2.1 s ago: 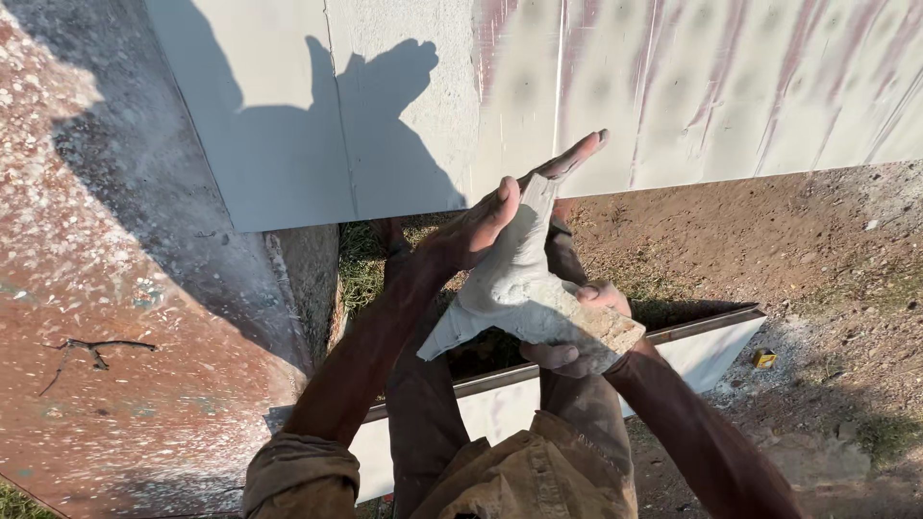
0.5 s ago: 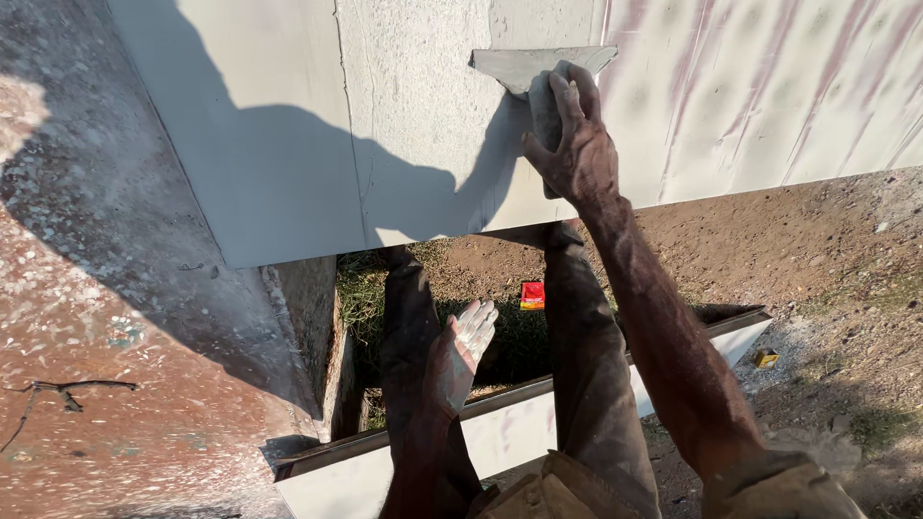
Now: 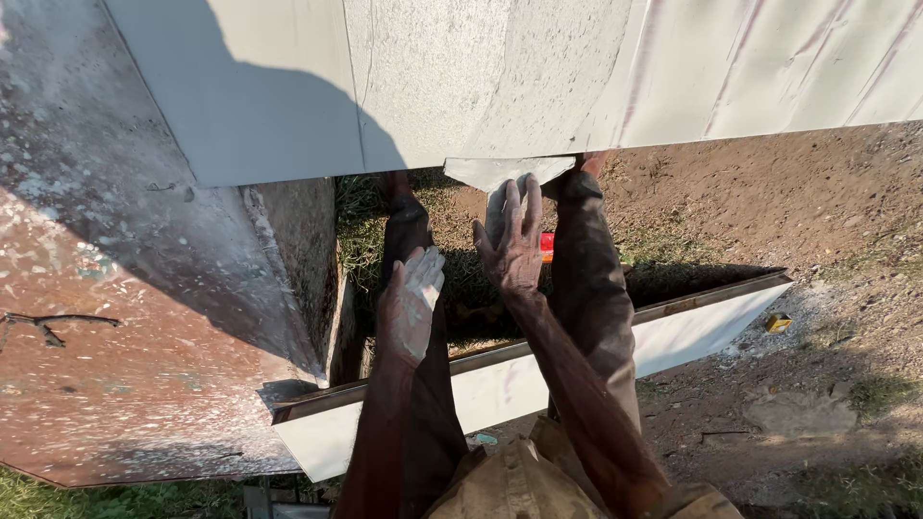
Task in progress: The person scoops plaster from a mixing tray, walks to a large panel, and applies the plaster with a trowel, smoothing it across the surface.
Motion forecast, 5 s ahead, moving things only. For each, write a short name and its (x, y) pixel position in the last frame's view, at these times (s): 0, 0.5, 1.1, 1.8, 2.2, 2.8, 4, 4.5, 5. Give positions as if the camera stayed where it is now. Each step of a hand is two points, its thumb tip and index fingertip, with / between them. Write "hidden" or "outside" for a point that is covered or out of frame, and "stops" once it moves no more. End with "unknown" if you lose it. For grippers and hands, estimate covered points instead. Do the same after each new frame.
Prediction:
wide-bladed plastering trowel: (505, 190) (506, 242) outside outside outside (456, 226) (801, 209) (873, 24) outside
left hand: (393, 266)/(421, 252) (454, 139)/(521, 122) (320, 168)/(402, 133) (367, 264)/(420, 245) (368, 263)/(421, 242) (325, 290)/(369, 255) (753, 54)/(820, 31) (571, 152)/(600, 134) (550, 254)/(583, 239)
right hand: (476, 224)/(510, 182) (514, 305)/(512, 239) outside outside outside (452, 266)/(462, 217) (856, 241)/(777, 176) (911, 81)/(827, 29) unknown

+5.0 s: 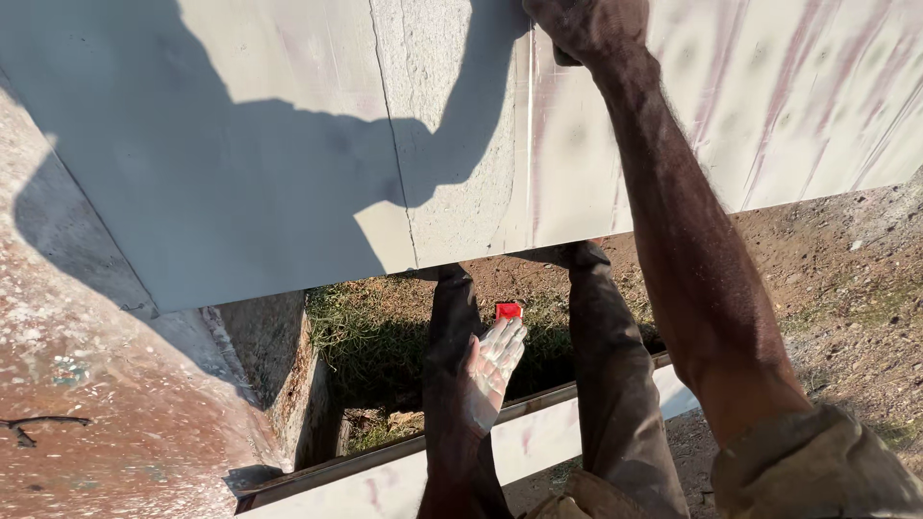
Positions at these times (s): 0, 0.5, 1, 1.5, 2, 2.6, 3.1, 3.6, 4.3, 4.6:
wide-bladed plastering trowel: (577, 90) (557, 22) (532, 206) (524, 277) (517, 332) outside outside (461, 136) (502, 314) (621, 317)
left hand: (470, 339)/(506, 320) (467, 330)/(503, 311) (453, 349)/(482, 327) (437, 311)/(458, 294) (423, 263)/(488, 228) (381, 314)/(429, 280) unknown

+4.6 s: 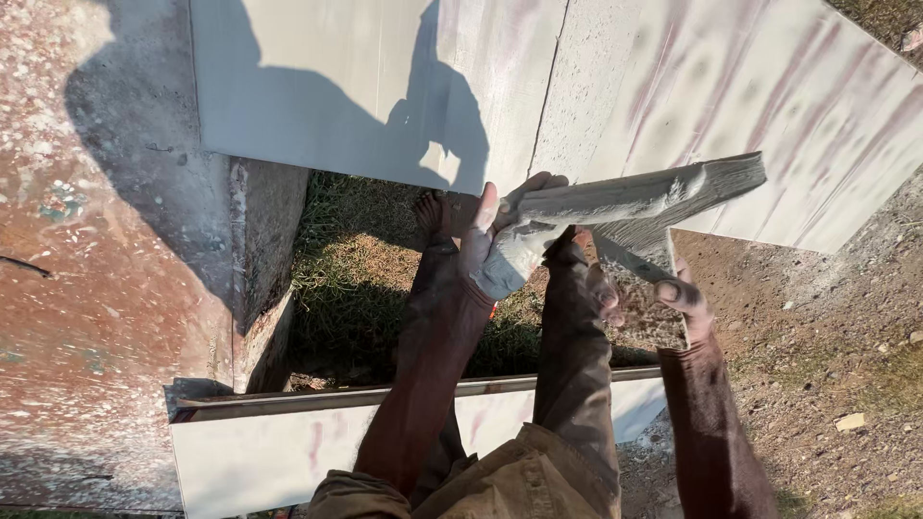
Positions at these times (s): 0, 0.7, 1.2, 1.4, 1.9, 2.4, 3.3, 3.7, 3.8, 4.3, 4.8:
wide-bladed plastering trowel: (635, 231) (608, 174) (574, 208) (508, 265) outside outside (475, 243) (534, 193) (547, 108) outside outside
left hand: (489, 186)/(551, 182) (382, 154)/(454, 115) (441, 140)/(507, 127) (402, 94)/(467, 106) (384, 247)/(419, 242) (383, 271)/(420, 266) (416, 198)/(456, 189) (372, 108)/(446, 82) (377, 125)/(442, 108) (366, 264)/(410, 252) (372, 265)/(415, 255)
right hand: (651, 294)/(613, 242) (608, 220)/(596, 177) (593, 239)/(579, 206) (538, 270)/(515, 234) outside (506, 10)/outside (466, 290)/(486, 236) (524, 221)/(538, 178) (528, 143)/(552, 106) outside outside

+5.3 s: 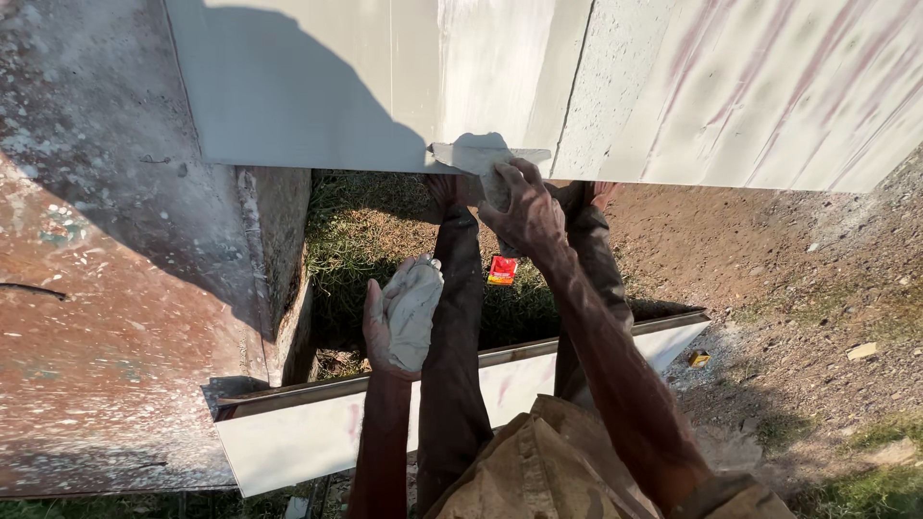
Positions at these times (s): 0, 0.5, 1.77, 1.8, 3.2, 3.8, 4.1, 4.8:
wide-bladed plastering trowel: (492, 172) (657, 246) outside outside (613, 169) (629, 237) (678, 236) outside
left hand: (369, 283)/(412, 259) (456, 209)/(521, 208) (524, 174)/(549, 168) (520, 189)/(546, 182) (514, 236)/(539, 223) (565, 188)/(578, 180) (646, 158)/(670, 170) (563, 227)/(567, 220)
right hand: (485, 210)/(503, 167) (699, 296)/(658, 239) (715, 0)/outside outside (585, 201)/(627, 162) (629, 258)/(628, 221) (706, 253)/(659, 236) outside

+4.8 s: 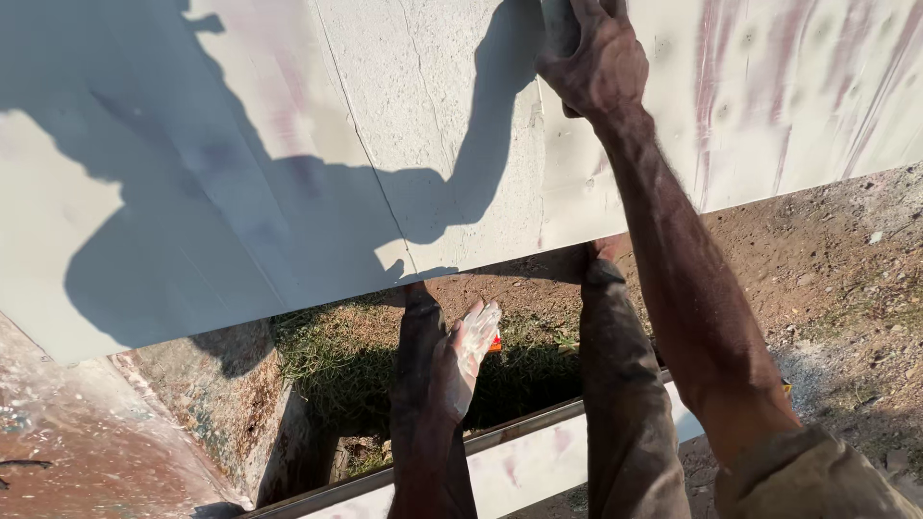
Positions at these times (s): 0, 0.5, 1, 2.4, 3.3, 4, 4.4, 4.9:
wide-bladed plastering trowel: (560, 26) (559, 30) (572, 133) (492, 190) (394, 42) (464, 312) (574, 361) (584, 354)
left hand: (457, 326)/(482, 306) (466, 343)/(493, 326) (476, 342)/(499, 323) (330, 287)/(394, 243) (378, 359)/(423, 337) (361, 405)/(402, 374) (433, 298)/(487, 279) (477, 248)/(540, 198)
right hand: (553, 53)/(570, 3) (540, 15)/(556, 16) (558, 179)/(584, 119) (486, 235)/(498, 181) (364, 24)/(395, 30) (463, 336)/(467, 292) (618, 409)/(566, 344) (616, 403)/(604, 339)

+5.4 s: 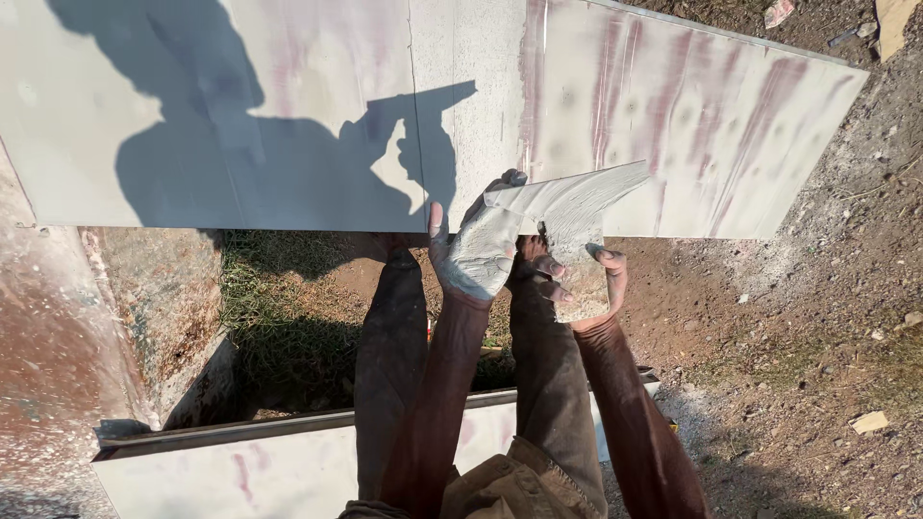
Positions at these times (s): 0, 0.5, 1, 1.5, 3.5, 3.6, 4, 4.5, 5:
wide-bladed plastering trowel: (574, 228) (542, 42) outside hidden hidden hidden (551, 116) (519, 240) (515, 273)
left hand: (414, 205)/(478, 182) (372, 214)/(431, 195) (335, 261)/(377, 238) (235, 255)/(267, 210) (439, 283)/(459, 282) (441, 282)/(462, 281) (440, 274)/(460, 271) (410, 271)/(434, 269) (433, 232)/(454, 228)
right hand: (611, 255)/(595, 248) (569, 75)/(553, 37) outside outside unknown

